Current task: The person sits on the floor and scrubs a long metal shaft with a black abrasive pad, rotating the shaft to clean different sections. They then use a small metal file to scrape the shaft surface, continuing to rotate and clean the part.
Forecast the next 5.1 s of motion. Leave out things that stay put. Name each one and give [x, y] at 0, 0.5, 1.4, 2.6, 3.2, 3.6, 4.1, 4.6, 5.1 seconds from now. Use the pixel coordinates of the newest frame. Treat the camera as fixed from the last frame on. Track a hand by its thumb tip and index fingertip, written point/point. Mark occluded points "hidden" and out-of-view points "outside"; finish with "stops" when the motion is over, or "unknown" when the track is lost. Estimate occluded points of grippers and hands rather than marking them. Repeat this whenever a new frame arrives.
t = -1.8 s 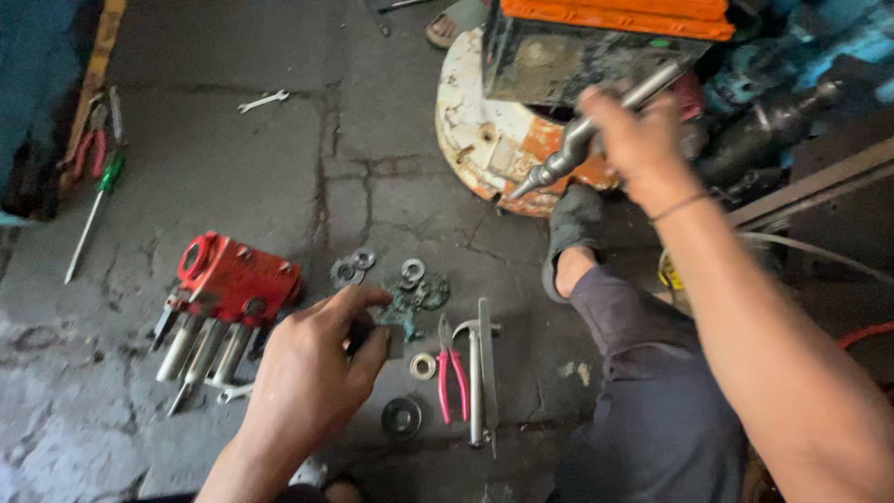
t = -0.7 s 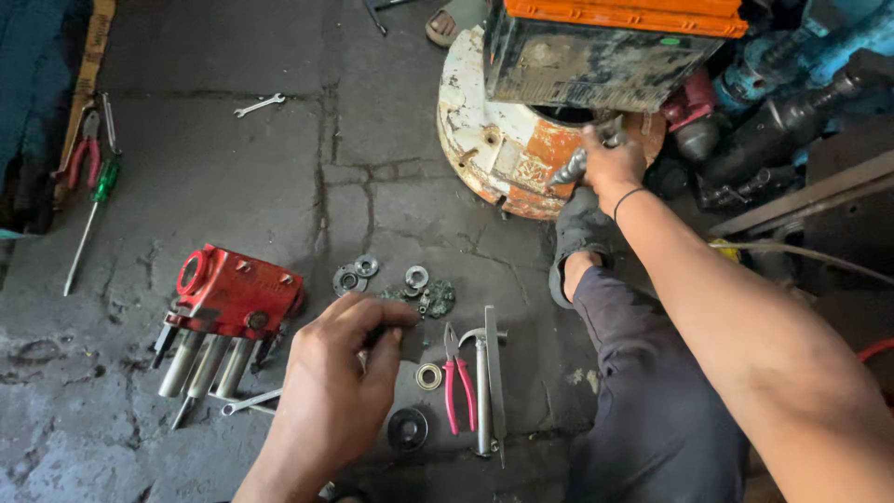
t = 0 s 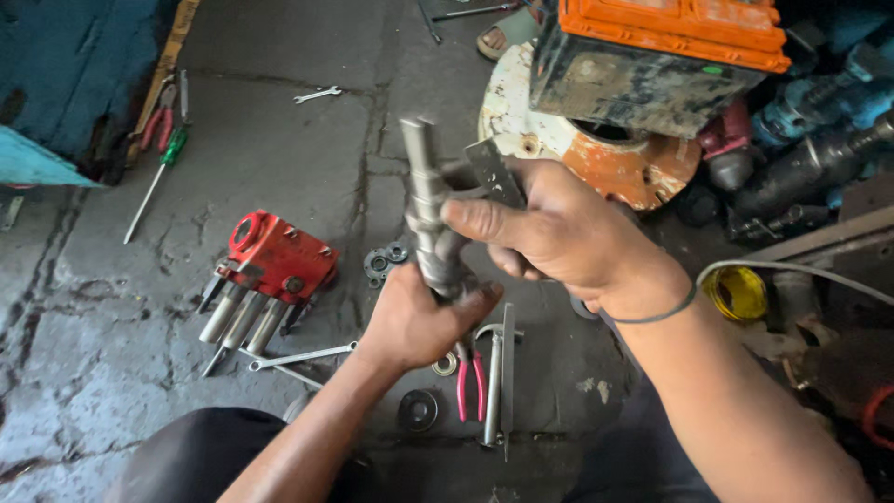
steel camshaft: [437, 245] [331, 240] [255, 225] [251, 225] [209, 224] [190, 225] [198, 223] [192, 236] [208, 229]
flat black metal blade: [494, 173] [552, 226] [469, 272] [520, 224] [448, 288] [438, 283] [413, 290] [412, 279] [417, 321]
left hand: [493, 295]/[473, 304] [388, 220]/[379, 215] [334, 206]/[331, 200] [309, 207]/[304, 197] [296, 198]/[287, 191] [279, 189]/[270, 186] [296, 196]/[292, 197] [282, 202]/[280, 199] [281, 223]/[293, 210]
right hand: [464, 219]/[446, 218] [535, 245]/[510, 224] [454, 307]/[425, 304] [493, 250]/[489, 237] [451, 304]/[441, 271] [450, 302]/[449, 276] [426, 313]/[432, 287] [417, 299]/[430, 281] [415, 338]/[429, 316]

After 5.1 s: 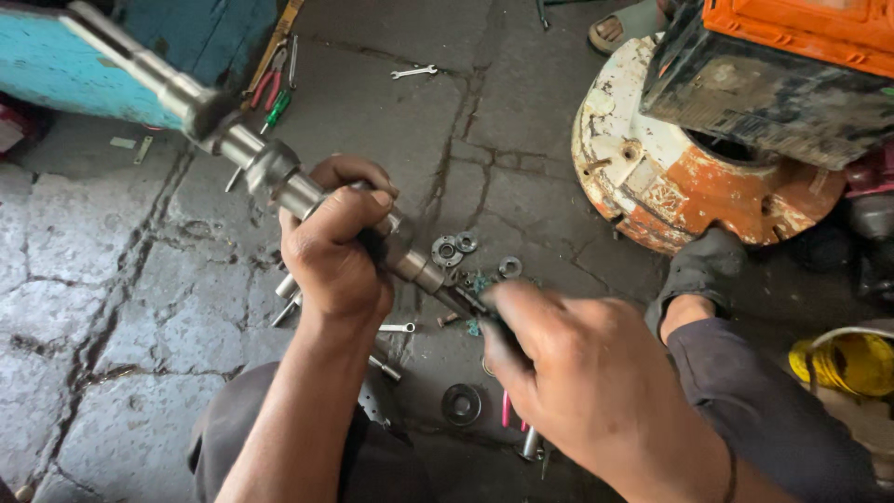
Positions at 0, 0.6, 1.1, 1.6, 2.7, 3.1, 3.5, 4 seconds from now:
steel camshaft: [300, 193] [297, 194] [275, 191] [300, 193] [316, 189] [307, 201] stops
flat black metal blade: [489, 317] [472, 326] [495, 324] [503, 330] [511, 325] [552, 357] [554, 312] [509, 375]
left hand: [368, 196]/[380, 184] [363, 201]/[375, 194] [343, 191]/[353, 178] [365, 197]/[380, 188] [382, 196]/[392, 188] [360, 204]/[378, 193] [356, 206]/[376, 198] [348, 208]/[370, 197]
right hand: [484, 335]/[503, 315] [471, 344]/[493, 322] [480, 331]/[504, 313] [484, 335]/[496, 305] [483, 333]/[497, 315] [523, 370]/[523, 339] [552, 335]/[551, 303] [512, 403]/[499, 341]

